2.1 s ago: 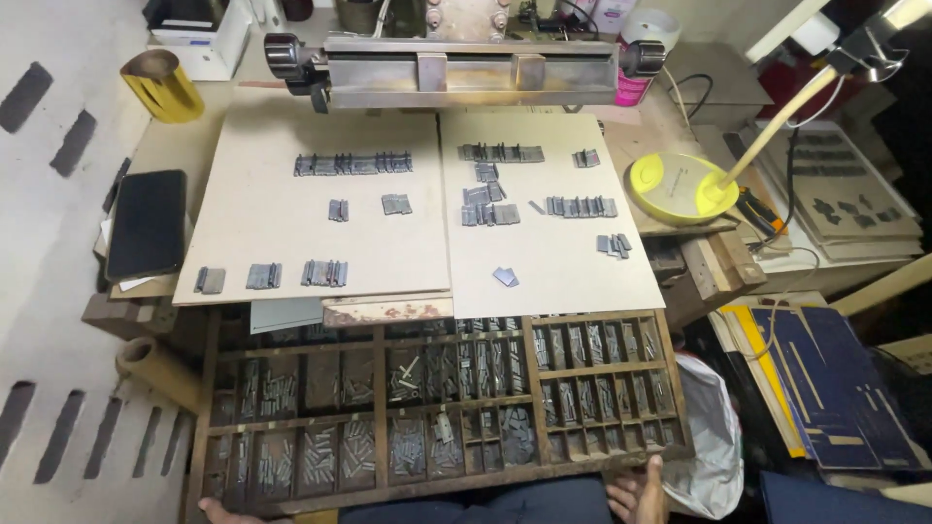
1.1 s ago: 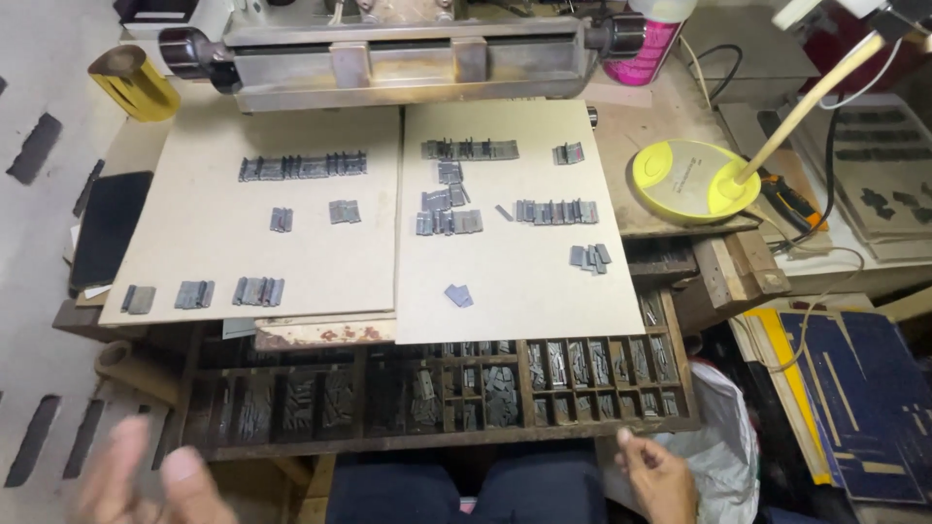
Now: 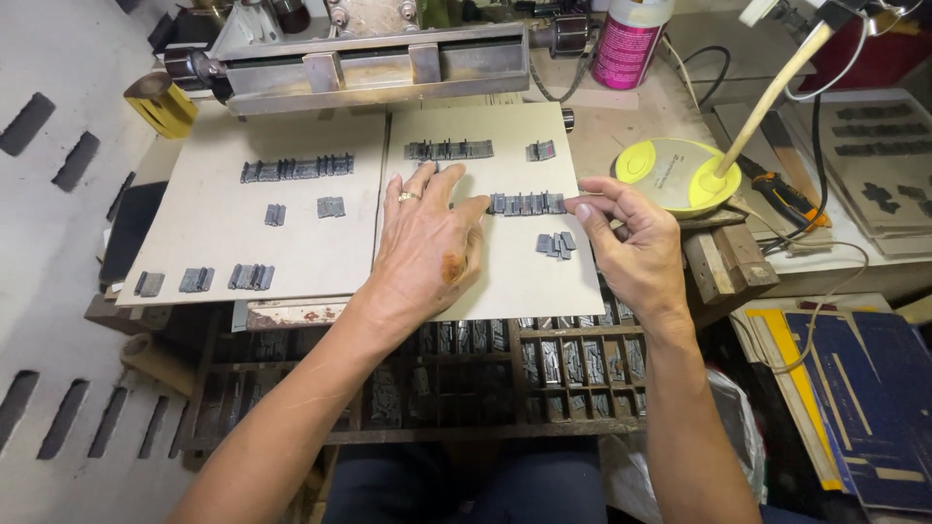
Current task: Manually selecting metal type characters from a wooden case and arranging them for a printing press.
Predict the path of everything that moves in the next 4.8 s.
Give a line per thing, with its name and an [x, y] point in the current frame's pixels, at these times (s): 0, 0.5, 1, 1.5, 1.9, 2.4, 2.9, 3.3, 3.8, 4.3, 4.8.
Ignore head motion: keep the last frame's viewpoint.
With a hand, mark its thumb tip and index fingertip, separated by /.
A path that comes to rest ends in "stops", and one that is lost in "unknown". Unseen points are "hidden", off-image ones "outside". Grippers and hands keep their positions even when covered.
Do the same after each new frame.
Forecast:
small bunch of metal type: [558, 204] [558, 204] [557, 203] [560, 199] [560, 201] [577, 205] [568, 201] [569, 201] [535, 299] [506, 384] [480, 458]
left hand: [463, 234]/[485, 213] [470, 237]/[491, 211] [466, 238]/[477, 212] [480, 266]/[482, 230] [493, 274]/[496, 246] [478, 285]/[475, 252] [467, 292]/[465, 264] [454, 306]/[453, 268] [505, 417]/[510, 392] [486, 453]/[500, 446] [485, 464]/[494, 451]
right hand: [577, 209]/[577, 180] [578, 205]/[575, 181] [552, 217]/[549, 166] [564, 209]/[574, 152] [561, 217]/[566, 156] [575, 216]/[569, 173] [558, 215]/[571, 199] [569, 211]/[574, 205] [520, 442]/[528, 444] [512, 487]/[519, 481] [631, 266]/[631, 247]

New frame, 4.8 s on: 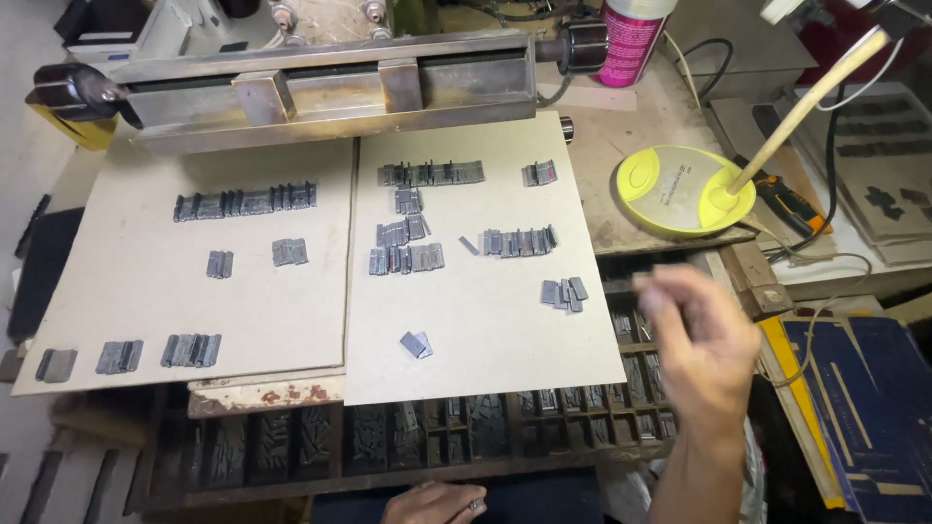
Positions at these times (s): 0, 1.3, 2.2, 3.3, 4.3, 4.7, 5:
small bunch of metal type: [478, 505] hidden hidden [460, 465] [451, 506] stops
left hand: [483, 515]/[493, 496] [533, 190]/[507, 192] [536, 197]/[512, 204] [457, 477]/[464, 458] [445, 513]/[449, 491] stops
right hand: [645, 301]/[645, 279] [586, 185]/[569, 132] [552, 195]/[534, 144] [510, 482]/[505, 471] [460, 511]/[465, 489] stops

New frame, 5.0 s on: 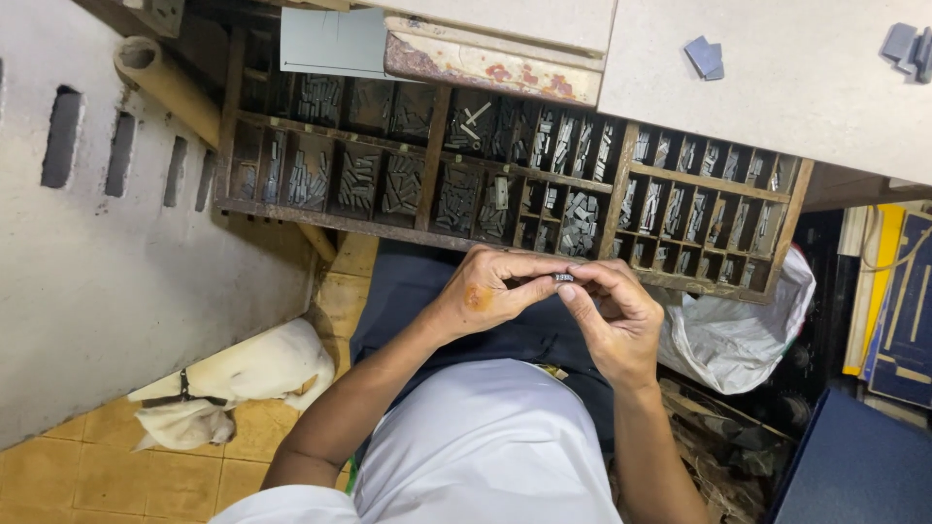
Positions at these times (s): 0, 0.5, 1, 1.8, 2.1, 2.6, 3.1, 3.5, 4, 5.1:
wooden type case drawer: [504, 166] [504, 166] [502, 170] [511, 195] stops
small bunch of metal type: [564, 277] hidden hidden [564, 304] [576, 306] [572, 309] [520, 295] [552, 284] [560, 290] [514, 296]
left hand: [560, 281]/[576, 263] [468, 262]/[482, 249] [369, 268]/[372, 258] [567, 311]/[576, 299] [575, 308]/[591, 294] [565, 310]/[578, 297] [525, 304]/[526, 288] [554, 288]/[563, 275] [554, 290]/[573, 277] [518, 304]/[525, 288]
right hand: [564, 285]/[574, 267] [600, 297]/[604, 277] [698, 273]/[687, 284] [613, 328]/[617, 316] [579, 314]/[587, 295] [584, 311]/[587, 307] [757, 175]/[757, 173] [634, 245]/[636, 238] [558, 296]/[566, 278] [640, 217]/[651, 205]

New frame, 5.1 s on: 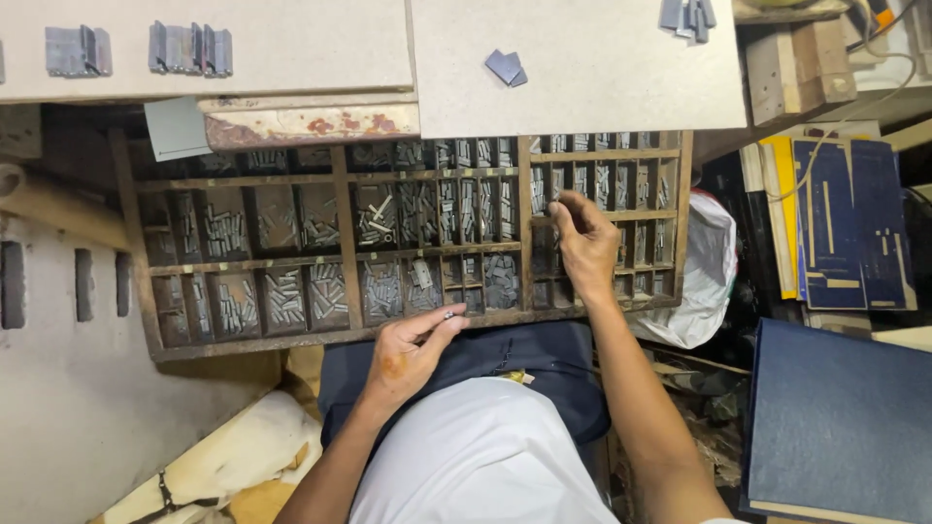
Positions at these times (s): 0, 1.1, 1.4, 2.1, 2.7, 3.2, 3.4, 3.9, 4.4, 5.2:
small bunch of metal type: [451, 314] [473, 295] [470, 280] [486, 288] [477, 302] [491, 289] [493, 293] [486, 301] hidden hidden
left hand: [458, 322]/[461, 304] [477, 298]/[486, 281] [465, 279]/[478, 258] [481, 293]/[493, 269] [478, 308]/[486, 289] [488, 295]/[498, 275] [490, 297]/[500, 278] [485, 304]/[494, 282] [428, 343]/[424, 355] [436, 308]/[438, 290]
right hand: [554, 208]/[560, 195] [546, 167]/[547, 161] [515, 207]/[510, 203] [490, 290]/[492, 282] [575, 204]/[577, 198] [602, 252]/[603, 243] [551, 269]/[550, 258] [485, 306]/[490, 286] [379, 311]/[368, 295] outside

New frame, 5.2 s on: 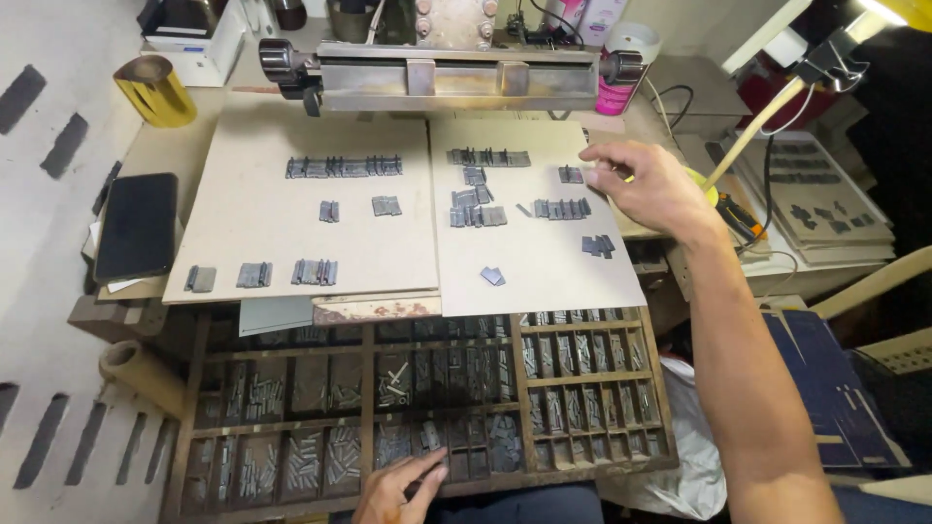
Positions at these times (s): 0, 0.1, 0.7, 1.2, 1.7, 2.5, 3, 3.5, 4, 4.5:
left hand: [445, 466]/[447, 450] [436, 473]/[437, 456] [431, 487]/[433, 477] [440, 480]/[442, 454] [508, 233]/[524, 227] [540, 218]/[541, 200] [543, 226]/[549, 196] [544, 227]/[547, 198] [549, 201]/[555, 190] [498, 247]/[518, 245]
right hand: [589, 176]/[582, 161] [586, 174]/[579, 161] [598, 213]/[587, 198] [615, 188]/[604, 176] [589, 227]/[574, 207] [599, 214]/[589, 199] [595, 209]/[582, 198] [647, 174]/[626, 163] [585, 219]/[572, 205] [603, 194]/[598, 199]

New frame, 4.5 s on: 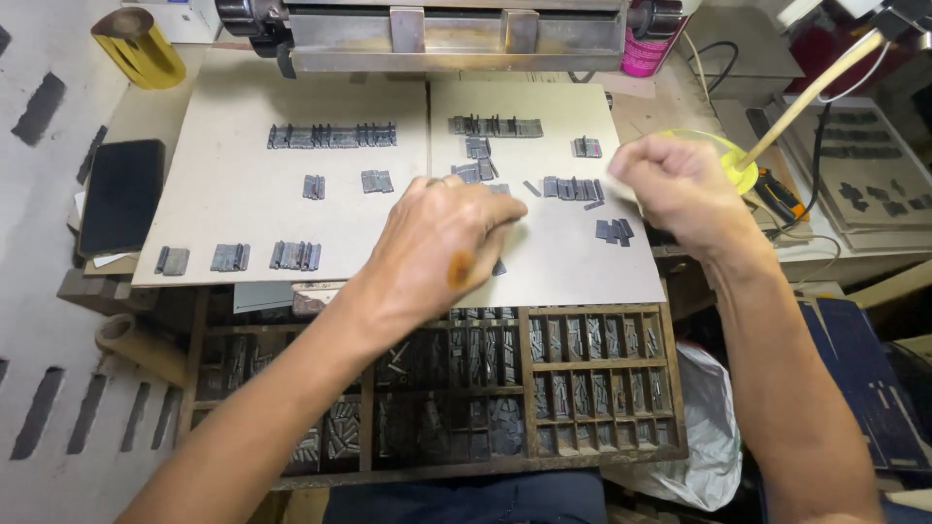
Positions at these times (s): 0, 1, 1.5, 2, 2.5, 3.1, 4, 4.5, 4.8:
row of metal type characters: [574, 189] [574, 189] [574, 189] [566, 186] [593, 178] [597, 175] [538, 329] [510, 403] [505, 414]
left hand: [498, 227]/[521, 226] [552, 248]/[544, 272] [504, 203]/[513, 207] [502, 212]/[511, 223] [451, 328]/[454, 290] [453, 373]/[456, 330] [495, 495]/[497, 465] [511, 409]/[518, 393] [507, 415]/[515, 399]
right hand: [621, 169]/[616, 175] [615, 211]/[606, 177] [611, 186]/[598, 167] [581, 207]/[569, 184] [590, 188]/[587, 160] [604, 193]/[607, 174] [493, 483]/[502, 473] [513, 413]/[520, 396] [515, 418]/[520, 403]

